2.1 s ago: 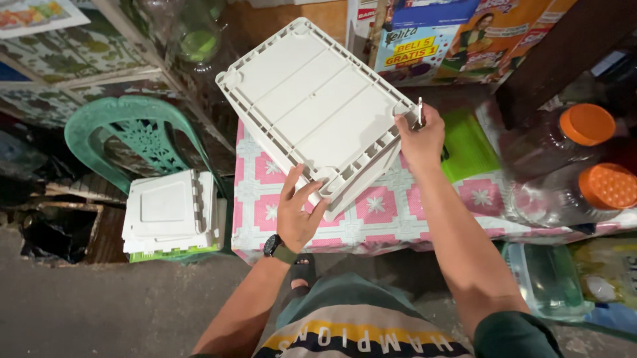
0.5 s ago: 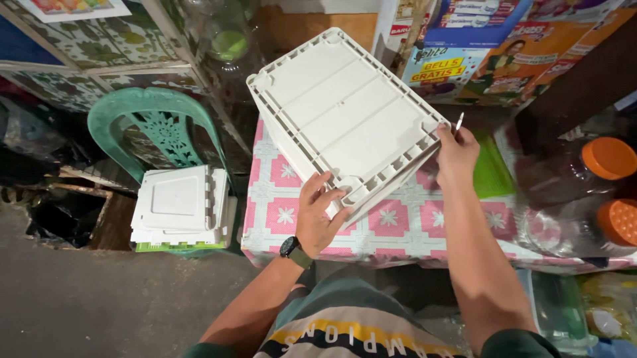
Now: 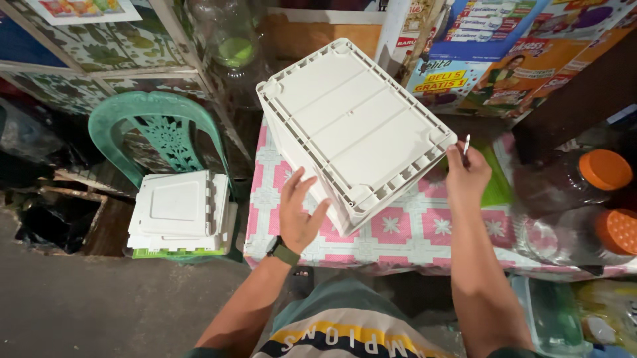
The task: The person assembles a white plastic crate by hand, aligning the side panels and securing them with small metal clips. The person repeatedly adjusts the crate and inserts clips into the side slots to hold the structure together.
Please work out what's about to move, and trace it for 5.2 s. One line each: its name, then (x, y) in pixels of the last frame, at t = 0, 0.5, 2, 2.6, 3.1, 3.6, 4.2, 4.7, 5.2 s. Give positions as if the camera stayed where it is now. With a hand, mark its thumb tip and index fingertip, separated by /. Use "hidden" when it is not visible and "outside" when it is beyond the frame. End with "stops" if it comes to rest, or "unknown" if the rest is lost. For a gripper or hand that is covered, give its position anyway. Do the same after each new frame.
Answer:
white plastic crate: (352, 131) (352, 131) (336, 117) (324, 121) (325, 129) (339, 142) (339, 139) (336, 140) (356, 142)
small metal hand tool: (466, 147) (421, 185) (417, 186) (415, 139) (366, 178) (396, 197) (367, 198) (405, 183) (421, 182)
left hand: (327, 202)/(313, 179) (271, 139)/(257, 123) (260, 138)/(239, 119) (297, 190)/(269, 167) (349, 221)/(304, 188) (327, 211)/(291, 194) (239, 141)/(239, 138) (253, 182)/(264, 172) (306, 203)/(311, 191)
right hand: (452, 147)/(454, 145) (407, 183)/(410, 179) (398, 178)/(406, 171) (405, 137)/(410, 127) (355, 176)/(354, 172) (377, 203)/(388, 175) (352, 218)/(364, 180) (392, 198)/(399, 161) (400, 190)/(411, 169)

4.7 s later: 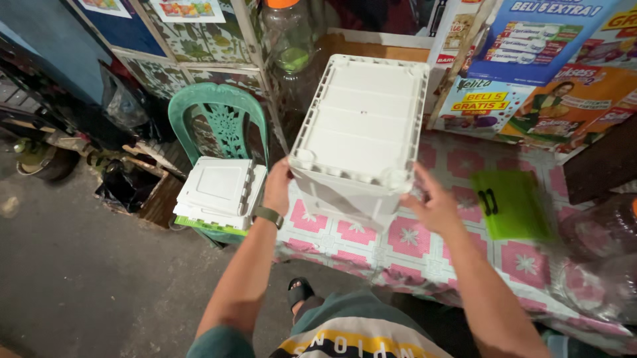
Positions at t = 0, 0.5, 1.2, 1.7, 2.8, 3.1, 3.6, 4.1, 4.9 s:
white plastic crate: (361, 137) (377, 140) (378, 137) (379, 138) (373, 137) (379, 137) (369, 135) stops
small metal hand tool: (419, 186) (431, 184) (419, 184) (422, 186) (426, 202) (415, 199) (366, 187) (359, 184) (347, 180)
left hand: (284, 163)/(296, 158) (325, 188)/(332, 180) (325, 184)/(333, 176) (325, 181)/(330, 189) (322, 175)/(312, 164) (376, 187)/(373, 178) (349, 181)/(352, 175) (319, 197)/(314, 197) (334, 208)/(333, 188)
right hand: (404, 197)/(417, 165) (411, 189)/(424, 171) (408, 187)/(416, 174) (411, 189)/(422, 173) (425, 207)/(418, 204) (417, 203)/(408, 206) (371, 191)/(372, 182) (349, 183)/(348, 179) (348, 183)/(351, 181)

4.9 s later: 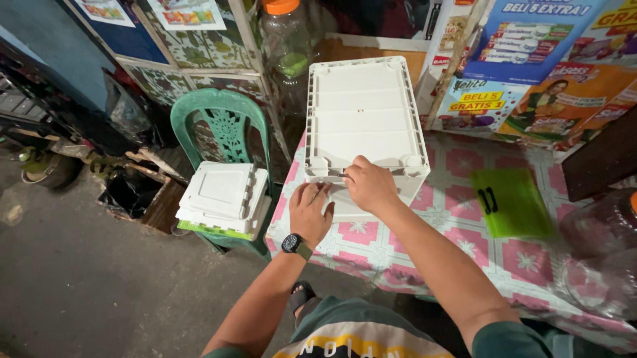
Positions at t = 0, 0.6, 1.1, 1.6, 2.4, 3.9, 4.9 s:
small metal hand tool: (343, 176) (383, 185) (415, 192) (415, 191) (412, 183) stops
left hand: (330, 204)/(329, 183) (369, 184)/(367, 174) (395, 183)/(398, 174) (402, 182)/(399, 172) stops
right hand: (344, 179)/(347, 176) (414, 196)/(405, 193) (414, 192)/(404, 192) (414, 189)/(404, 191) (411, 186)/(403, 187) stops

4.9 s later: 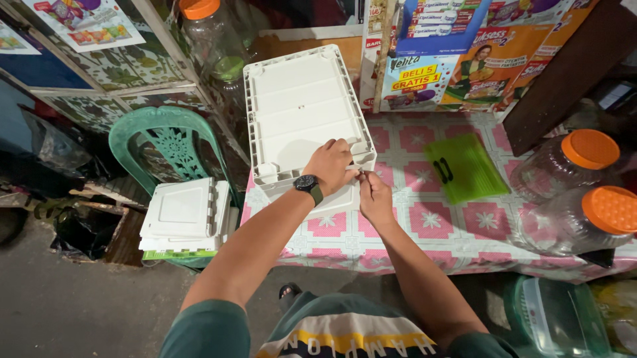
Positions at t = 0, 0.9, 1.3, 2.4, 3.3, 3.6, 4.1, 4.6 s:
left hand: (355, 174)/(348, 165) (351, 171)/(346, 166) (351, 170)/(345, 164) (355, 164)/(361, 154) (357, 164)/(364, 153) (357, 165)/(365, 154) (257, 170)/(247, 164) (255, 183)/(268, 176)
right hand: (364, 178)/(358, 176) (362, 176)/(355, 179) (360, 174)/(354, 178) (363, 171)/(362, 170) (363, 166)/(361, 175) (366, 168)/(359, 174) (352, 181)/(361, 172) (290, 189)/(288, 180)

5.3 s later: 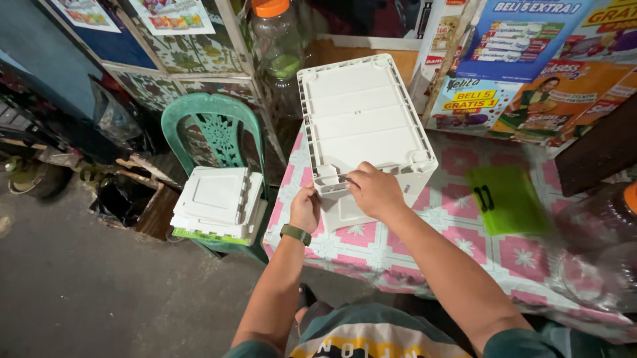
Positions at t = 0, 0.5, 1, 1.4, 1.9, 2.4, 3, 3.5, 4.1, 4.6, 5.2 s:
small metal hand tool: hidden hidden (427, 189) (440, 182) (444, 182) hidden hidden hidden (444, 172) (445, 173) (439, 171)
left hand: (312, 189)/(324, 176) (318, 187)/(329, 177) (335, 194)/(332, 170) (356, 201)/(350, 184) (356, 202)/(355, 187) (356, 201)/(355, 189) (357, 201)/(356, 190) (355, 206)/(355, 185) stops
right hand: (347, 186)/(349, 181) (411, 194)/(410, 191) (428, 193)/(424, 189) (443, 188)/(446, 181) (441, 188)/(449, 173) (442, 187)/(449, 171) (444, 183)/(450, 167) (440, 180)/(449, 161) (444, 181)/(445, 161) (443, 182)/(444, 161) (438, 182)/(444, 162)

